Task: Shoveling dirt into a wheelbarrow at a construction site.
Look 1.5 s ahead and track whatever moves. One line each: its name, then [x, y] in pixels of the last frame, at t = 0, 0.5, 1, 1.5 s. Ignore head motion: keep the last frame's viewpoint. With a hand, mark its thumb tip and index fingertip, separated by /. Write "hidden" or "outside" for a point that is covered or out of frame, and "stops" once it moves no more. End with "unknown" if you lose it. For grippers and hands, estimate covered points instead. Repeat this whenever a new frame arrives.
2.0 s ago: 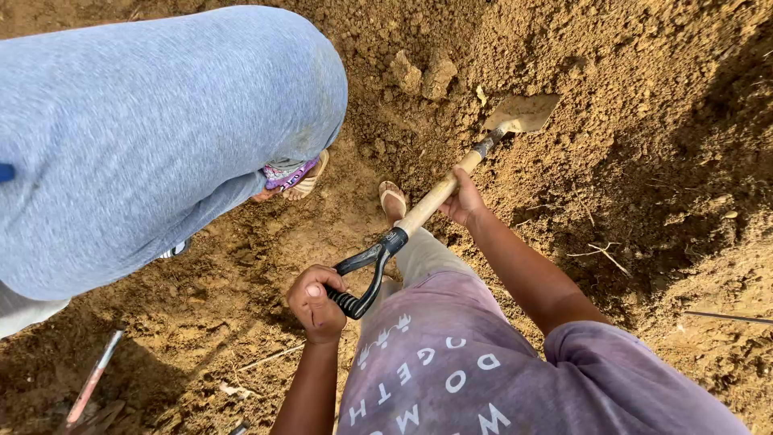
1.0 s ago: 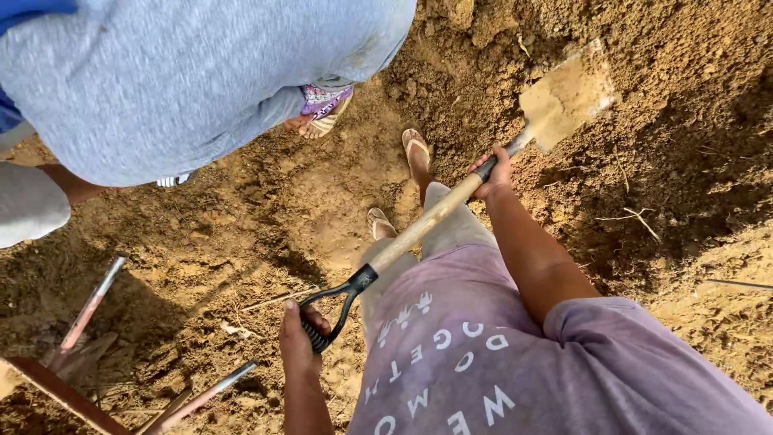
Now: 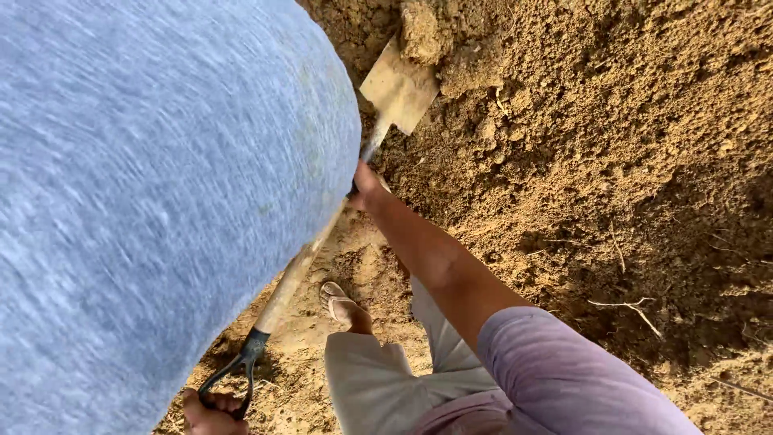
wooden-shafted shovel with black D-grip: [330, 224] [371, 247] [433, 298] outside
left hand: [186, 412]/[206, 424] outside outside outside
right hand: [345, 157]/[334, 166] [388, 181]/[390, 188] [474, 215]/[475, 224] [448, 356]/[450, 367]

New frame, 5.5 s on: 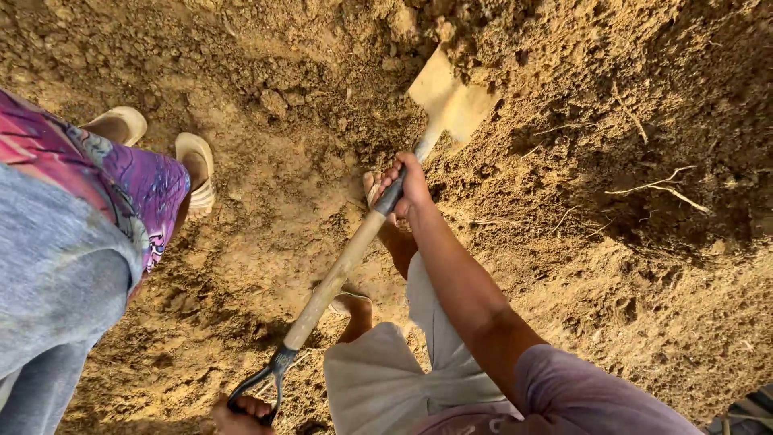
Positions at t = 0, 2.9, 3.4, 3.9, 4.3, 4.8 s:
wooden-shafted shovel with black D-grip: [364, 237] outside outside [411, 423] outside outside
left hand: [218, 397]/[241, 407] outside unknown
right hand: [398, 153]/[399, 167] outside outside [378, 404]/[385, 406] [386, 434]/[378, 431] outside

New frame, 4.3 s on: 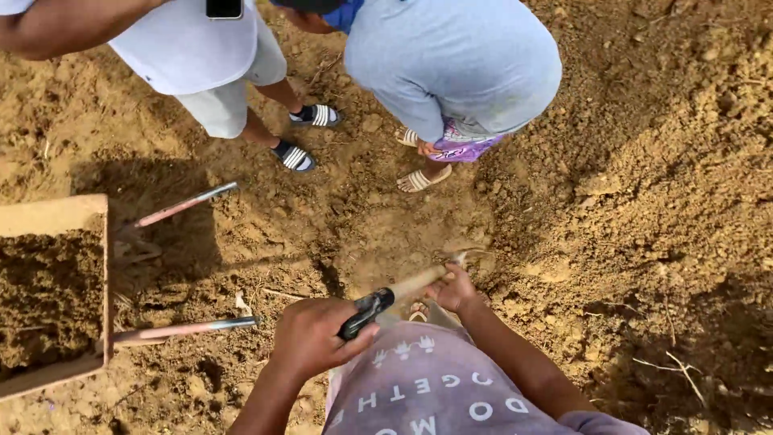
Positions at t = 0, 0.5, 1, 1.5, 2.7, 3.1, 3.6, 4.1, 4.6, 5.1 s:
wooden-shafted shovel with black D-grip: [423, 280] [431, 263] [427, 245] [414, 237] [403, 221] [405, 215] [402, 215] [398, 211] [427, 209] [519, 189]
left hand: [372, 326]/[351, 320] [417, 279]/[395, 272] [422, 241]/[398, 236] [405, 223]/[386, 223] [369, 200]/[345, 204] [373, 189]/[350, 190] [367, 189]/[342, 190] [358, 192]/[338, 192] [381, 214]/[362, 214] [490, 203]/[471, 201]
right hand: [446, 264]/[432, 270] [679, 414]/[608, 379] outside outside [470, 325]/[467, 334] [452, 328]/[452, 334] [455, 321]/[450, 334] [456, 323]/[454, 330] [463, 319]/[459, 329] [467, 269]/[458, 283]

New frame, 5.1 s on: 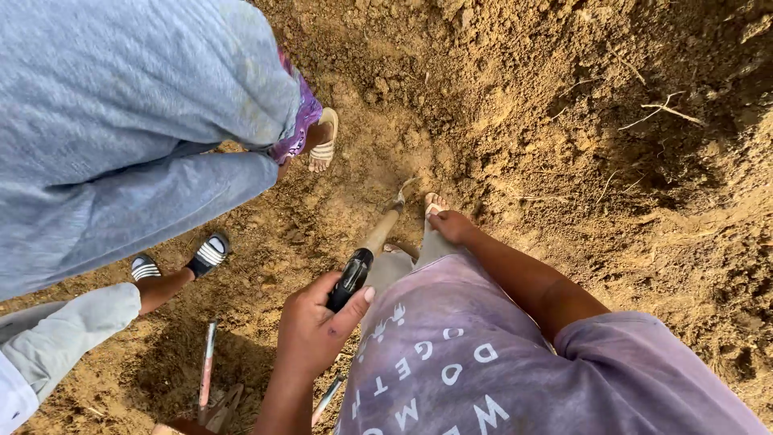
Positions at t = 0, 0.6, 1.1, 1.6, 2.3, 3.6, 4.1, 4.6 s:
wooden-shafted shovel with black D-grip: [383, 228] [373, 170] [355, 187] [395, 137] outside [336, 262] [303, 363] [264, 406]
left hand: [371, 292]/[356, 295] [227, 334]/[254, 332] unknown
right hand: [429, 213]/[435, 224] [407, 113]/[402, 125] [372, 145]/[370, 156] [405, 79]/[406, 88] outside [298, 202]/[310, 210] [248, 399]/[252, 393] outside

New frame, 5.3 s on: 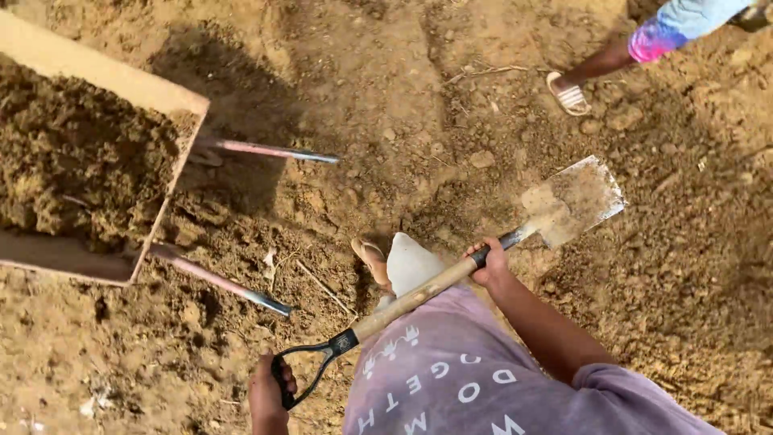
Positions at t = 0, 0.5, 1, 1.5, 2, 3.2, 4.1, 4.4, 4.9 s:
wooden-shafted shovel with black D-grip: [451, 277] [516, 321] [611, 335] [611, 291] [727, 263] outside outside outside outside
left hand: [267, 350]/[279, 364] [338, 265]/[338, 284] [460, 236]/[457, 257] [469, 203]/[467, 222] [601, 199]/[600, 214] outside/[761, 223] outside/[760, 220] [698, 213]/[690, 224] outside
right hand: [483, 237]/[482, 242] [552, 307]/[547, 308] [654, 339]/[648, 342] [656, 291]/[648, 294] [743, 272]/[727, 270] [739, 271]/[716, 264] [765, 238]/[748, 238] [696, 240]/[686, 243] outside

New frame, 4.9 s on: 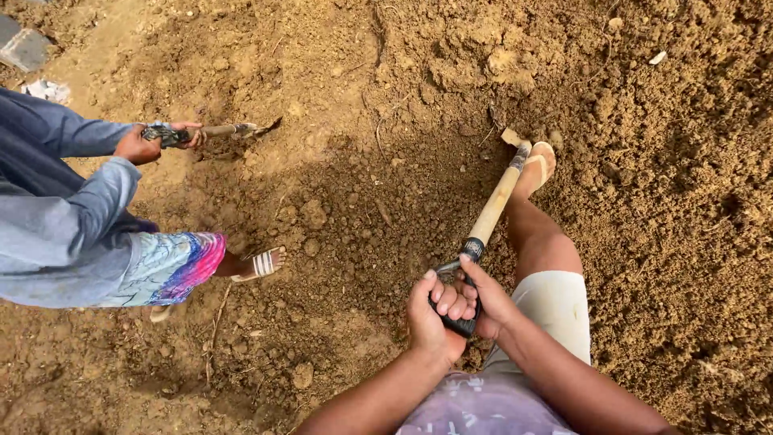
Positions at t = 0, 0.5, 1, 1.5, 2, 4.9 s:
wooden-shafted shovel with black D-grip: [499, 197] [475, 240] [498, 201] [476, 222] [470, 210] [404, 351]
left hand: [428, 273]/[434, 299] [394, 312]/[402, 327] [420, 274]/[425, 294] [406, 281]/[413, 297] [393, 291]/[402, 307] outside
right hand: [462, 255]/[461, 279] [425, 299]/[423, 318] [452, 242]/[448, 260] [435, 254]/[437, 272] [425, 263]/[430, 275] outside

